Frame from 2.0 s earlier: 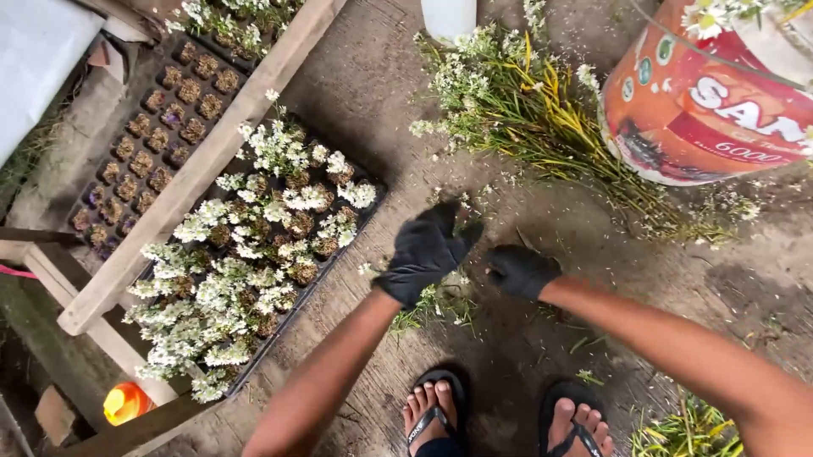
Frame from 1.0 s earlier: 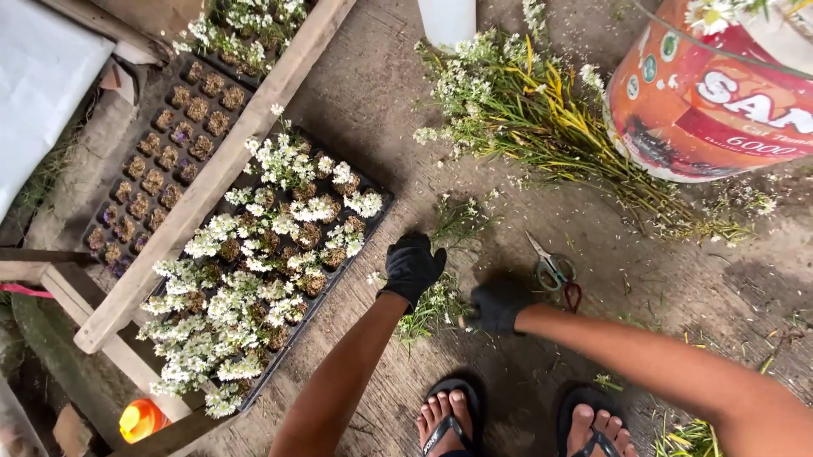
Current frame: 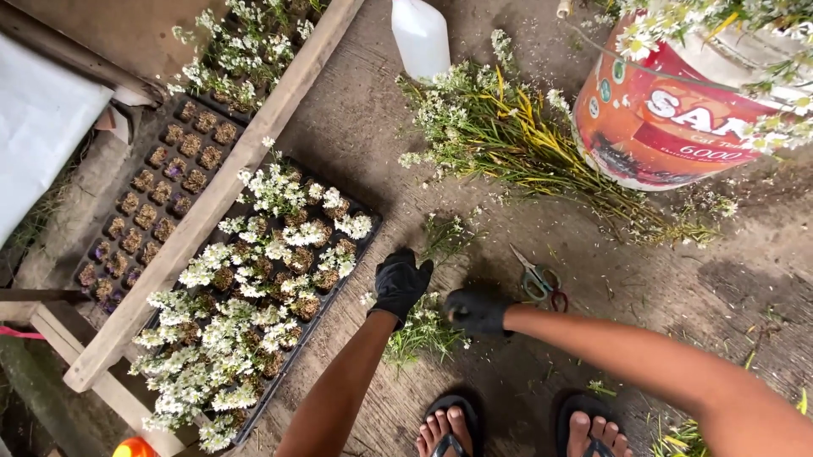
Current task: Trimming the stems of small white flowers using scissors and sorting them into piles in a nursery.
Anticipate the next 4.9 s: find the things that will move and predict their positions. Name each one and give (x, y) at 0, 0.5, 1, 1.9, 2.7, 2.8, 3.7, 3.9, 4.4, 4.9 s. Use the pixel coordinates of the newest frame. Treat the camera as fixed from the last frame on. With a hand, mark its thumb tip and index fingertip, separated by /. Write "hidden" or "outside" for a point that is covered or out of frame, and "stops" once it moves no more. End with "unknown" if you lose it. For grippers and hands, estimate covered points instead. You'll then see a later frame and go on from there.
small bunch of green flower sprigs: (446, 237) (446, 237) (443, 236) (449, 238) (452, 241) (449, 243) (435, 261) stops
left hand: (432, 260)/(413, 253) (431, 280)/(418, 263) (442, 280)/(412, 259) (427, 270)/(418, 267) (422, 280)/(415, 275) (422, 282)/(411, 278) (437, 298)/(406, 275) (441, 301)/(409, 279) (446, 302)/(414, 282) (450, 306)/(419, 282)
right hand: (450, 320)/(442, 308) (462, 292)/(463, 288) (456, 286)/(459, 282) (471, 284)/(473, 281) (478, 285)/(478, 280) (480, 285)/(480, 278) (601, 199)/(605, 186) (594, 203)/(595, 194) (585, 210)/(587, 205) (592, 194)/(595, 193)

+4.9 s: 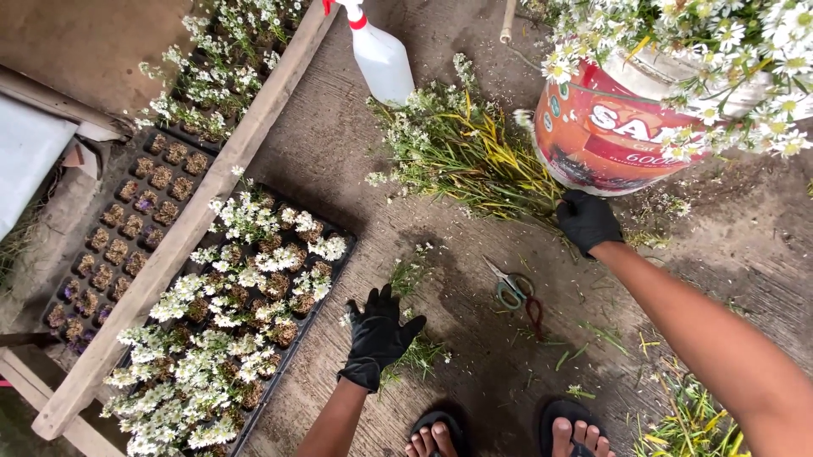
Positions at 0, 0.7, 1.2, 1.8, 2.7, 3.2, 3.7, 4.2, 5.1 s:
long flower stem with yellow leaves: (500, 163) (533, 142) (505, 163) (501, 169) (439, 211) stops
left hand: (428, 319)/(398, 297) (438, 316)/(408, 295) (452, 311)/(423, 285) (481, 299)/(460, 273) (478, 290)/(474, 283) (483, 287)/(479, 279) (479, 283)/(474, 275) stops
right hand: (557, 200)/(561, 199) (603, 210)/(607, 213) (589, 228)/(591, 231) (573, 244)/(569, 248) (494, 293)/(487, 299) (489, 305)/(484, 300) (534, 311)/(534, 310) (584, 295)/(582, 290) (484, 295)/(481, 281)

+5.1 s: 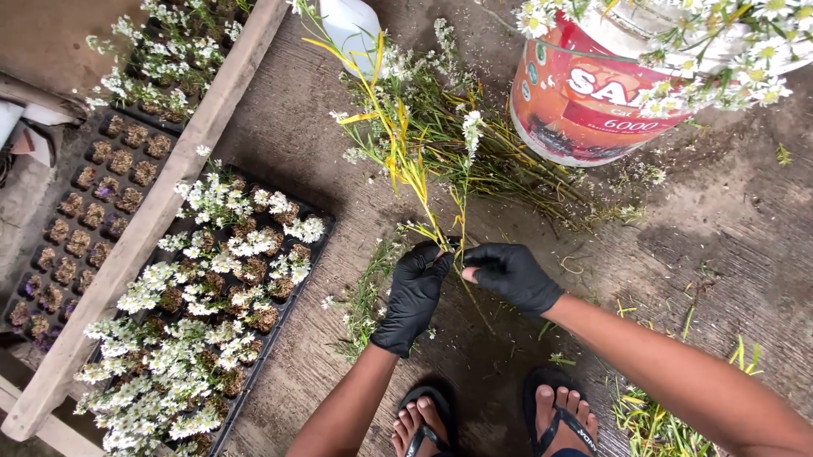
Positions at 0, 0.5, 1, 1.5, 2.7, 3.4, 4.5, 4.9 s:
scissors with teal and red handles: (494, 266) (494, 266) (494, 266) (494, 266) (491, 265) (462, 279) (456, 287) (450, 304)
long flower stem with yellow leaves: (414, 184) (411, 182) (412, 184) (400, 185) (383, 189) (264, 196) (284, 185) (367, 188)
left hand: (459, 255)/(454, 248) (457, 253)/(455, 246) (457, 255)/(457, 251) (443, 254)/(443, 248) (433, 257)/(429, 250) (345, 246)/(336, 243) (365, 250)/(358, 245) (409, 251)/(404, 247)
right hand: (465, 271)/(462, 258) (468, 273)/(464, 271) (464, 265)/(460, 263) (521, 284)/(521, 273) (490, 280)/(490, 241) (472, 288)/(468, 269) (468, 289)/(460, 267) (459, 311)/(446, 289)

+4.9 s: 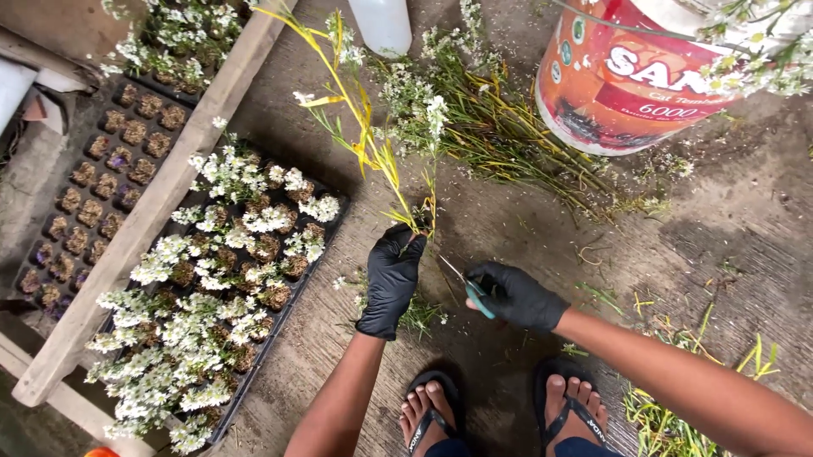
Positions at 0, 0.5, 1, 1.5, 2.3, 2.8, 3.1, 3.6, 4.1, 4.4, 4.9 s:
scissors with teal and red handles: (470, 288) (481, 289) (483, 297) (486, 321) (508, 295) (525, 279) (543, 283) stops
long flower stem with yellow leaves: (386, 168) (409, 172) (430, 185) (434, 223) (428, 228) (442, 225) (450, 224) (462, 220) (462, 223) (442, 219) (452, 217)
left hand: (427, 234)/(421, 230) (446, 238)/(437, 235) (461, 253)/(451, 250) (464, 278)/(457, 278) (461, 282)/(454, 281) (472, 287)/(466, 282) (482, 287)/(472, 283) (484, 291)/(477, 286) (490, 290)/(483, 289) (474, 279)/(469, 279) (484, 281)/(477, 281)
right hand: (474, 297)/(461, 274) (478, 292)/(465, 276) (481, 296)/(472, 284) (484, 320)/(478, 310) (504, 312)/(501, 285) (530, 293)/(528, 263) (496, 255)/(496, 236) (479, 223)/(480, 213) (482, 265)/(474, 255) (518, 274)/(518, 268) (558, 258)/(554, 248)

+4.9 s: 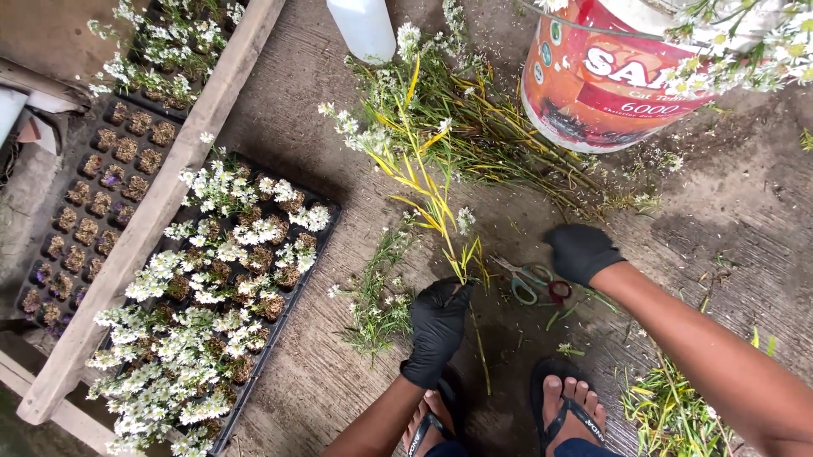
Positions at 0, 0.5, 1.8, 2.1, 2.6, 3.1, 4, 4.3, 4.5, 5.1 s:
long flower stem with yellow leaves: (441, 221) (457, 223) (450, 219) (456, 217) (475, 221) (473, 223) (432, 250) (437, 253) (439, 254) (429, 253)
left hand: (474, 283)/(468, 283) (487, 293)/(479, 291) (473, 287)/(475, 289) (480, 291)/(484, 291) (489, 299)/(493, 304) (488, 299)/(486, 312) (458, 315)/(458, 327) (460, 322)/(464, 329) (465, 321)/(465, 337) (461, 318)/(466, 311)
right hand: (551, 257)/(547, 247) (476, 227)/(472, 219) (561, 248)/(561, 251) (565, 267)/(579, 263) (485, 231)/(482, 217) (507, 225)/(496, 215) (484, 297)/(500, 313) (465, 296)/(465, 300) (472, 279)/(481, 286) (490, 273)/(495, 274)

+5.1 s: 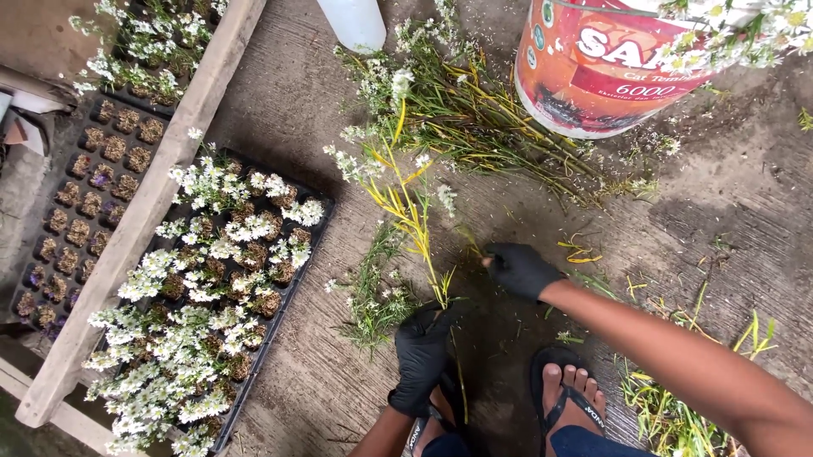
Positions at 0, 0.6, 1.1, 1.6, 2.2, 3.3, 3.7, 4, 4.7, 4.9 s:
scissors with teal and red handles: (527, 269) (523, 268) (493, 276) (475, 276) (474, 285) (474, 290) (474, 280) (477, 280) (510, 250) (526, 230)
long flower stem with yellow leaves: (423, 244) (426, 241) (434, 241) (440, 244) (445, 251) (447, 264) (451, 259) (452, 260) (453, 258) (443, 257)
left hand: (458, 308)/(462, 301) (454, 306)/(458, 308) (455, 306)/(458, 306) (458, 307)/(460, 303) (465, 315)/(465, 327) (469, 322)/(463, 341) (471, 316)/(465, 341) (471, 317)/(478, 323) (467, 322)/(467, 329) (457, 315)/(463, 322)
right hand: (486, 262)/(491, 264) (523, 280)/(526, 256) (484, 286)/(490, 281) (469, 273)/(478, 291) (463, 284)/(472, 298) (465, 299)/(473, 302) (475, 280)/(483, 295) (473, 290)/(474, 282) (504, 255)/(512, 242) (525, 236)/(535, 222)

